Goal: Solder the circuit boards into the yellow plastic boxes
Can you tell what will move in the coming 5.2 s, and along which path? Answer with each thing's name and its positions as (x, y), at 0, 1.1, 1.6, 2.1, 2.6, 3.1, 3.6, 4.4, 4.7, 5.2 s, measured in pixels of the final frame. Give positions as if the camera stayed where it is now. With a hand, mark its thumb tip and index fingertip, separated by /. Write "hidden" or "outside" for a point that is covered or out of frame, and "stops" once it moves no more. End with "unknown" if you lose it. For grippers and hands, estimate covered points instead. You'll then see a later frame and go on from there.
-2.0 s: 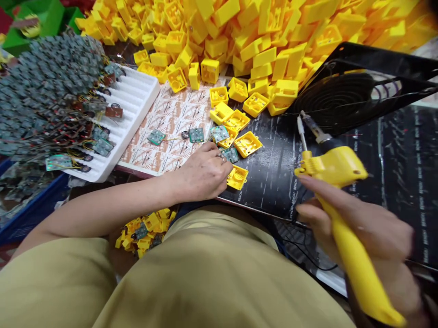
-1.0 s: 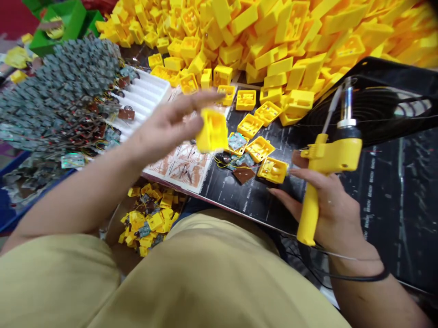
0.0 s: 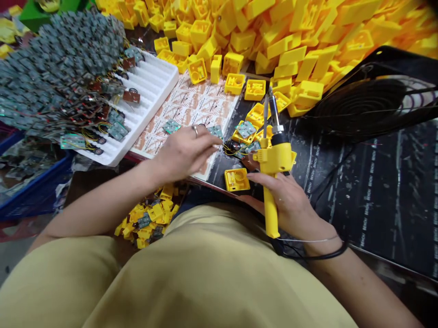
yellow soldering gun: (273, 164) hidden (303, 218) (307, 219) (311, 206) (319, 204) (312, 204) (298, 205) (316, 203) (321, 199)
yellow plastic box: (237, 179) (243, 170) stops
green circuit board with wires: (215, 133) hidden hidden hidden (226, 162) (212, 164) hidden hidden hidden hidden
left hand: (218, 155)/(223, 147) (228, 164)/(224, 169) (227, 167)/(223, 171) (228, 168)/(223, 170) (229, 166)/(234, 158) (226, 156)/(224, 158) (231, 160)/(229, 162) stops

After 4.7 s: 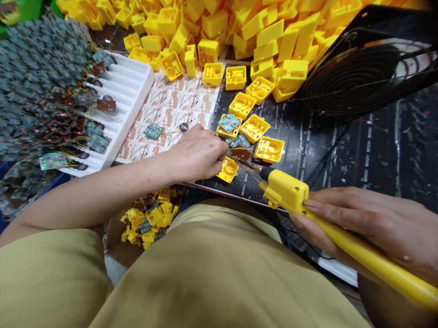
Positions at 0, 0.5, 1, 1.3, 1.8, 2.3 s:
yellow soldering gun: (298, 199) (303, 193) (319, 166) (244, 152) (301, 139) (319, 143)
yellow plastic box: (228, 169) (228, 169) (228, 169) (217, 168) (262, 155) (261, 156)
yellow plastic box: (235, 77) (235, 77) (235, 77) (235, 77) (233, 75) (202, 164)
green circuit board with wires: hidden hidden hidden (223, 146) (234, 162) (234, 162)
left hand: (216, 159)/(211, 162) (216, 160)/(212, 162) (215, 159)/(211, 161) (214, 147)/(208, 147) (227, 89)/(232, 85) (188, 168)/(203, 157)
right hand: (293, 215)/(305, 217) (294, 206)/(307, 205) (274, 198)/(286, 170) (219, 180)/(227, 167) (259, 168)/(274, 150) (264, 173)/(278, 154)

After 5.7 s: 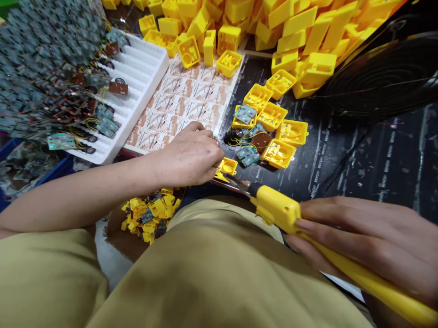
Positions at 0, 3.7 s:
bunch of yellow boxes with circuit boards: (260, 111) (172, 187)
left hand: (212, 165)/(204, 166) (145, 188)/(156, 183)

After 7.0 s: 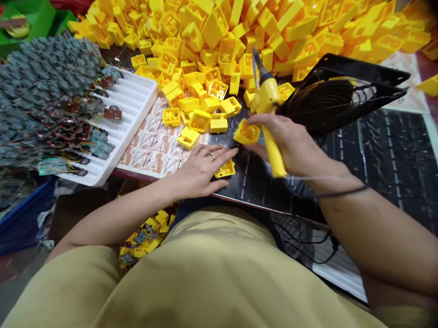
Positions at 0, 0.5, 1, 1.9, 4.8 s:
yellow soldering gun: (267, 105) (276, 145) (275, 150) (254, 164) (261, 195)
yellow plastic box: (224, 168) (227, 166) (233, 179) stops
yellow plastic box: (246, 133) (255, 169) (256, 171) (242, 186) (249, 180)
yellow plastic box: (188, 138) (188, 138) (189, 144) (206, 177) (212, 175)
left hand: (227, 182)/(236, 151) (221, 174)/(228, 148) (197, 151)/(195, 140) (202, 171)/(206, 154) (202, 168)/(201, 172)
right hand: (245, 146)/(243, 127) (244, 180)/(256, 156) (252, 181)/(252, 161) (238, 191)/(236, 169) (259, 207)/(270, 207)

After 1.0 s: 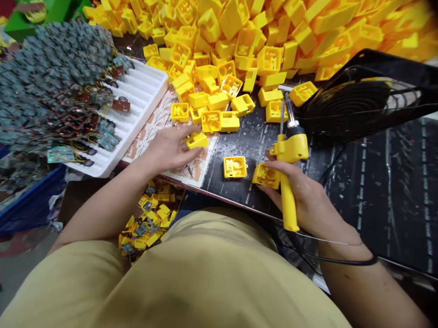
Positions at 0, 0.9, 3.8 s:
yellow soldering gun: (290, 155) (265, 168) (270, 203)
yellow plastic box: (266, 176) (250, 191) (258, 186)
yellow plastic box: (197, 141) (212, 177) (218, 175)
left hand: (204, 149)/(203, 137) (208, 171)/(214, 153) (208, 168)/(207, 171)
right hand: (260, 186)/(262, 165) (244, 195)/(245, 172) (266, 216)/(280, 219)

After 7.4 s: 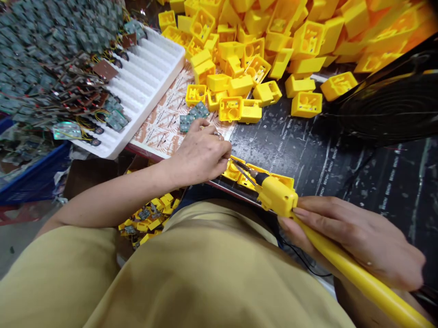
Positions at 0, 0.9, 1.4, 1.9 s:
yellow soldering gun: (284, 202) (308, 201) (305, 209) (302, 216)
left hand: (223, 157)/(220, 161) (224, 155)/(219, 158) (208, 162)/(208, 158) (213, 164)/(212, 167)
right hand: (285, 217)/(289, 217) (304, 214)/(315, 188) unknown

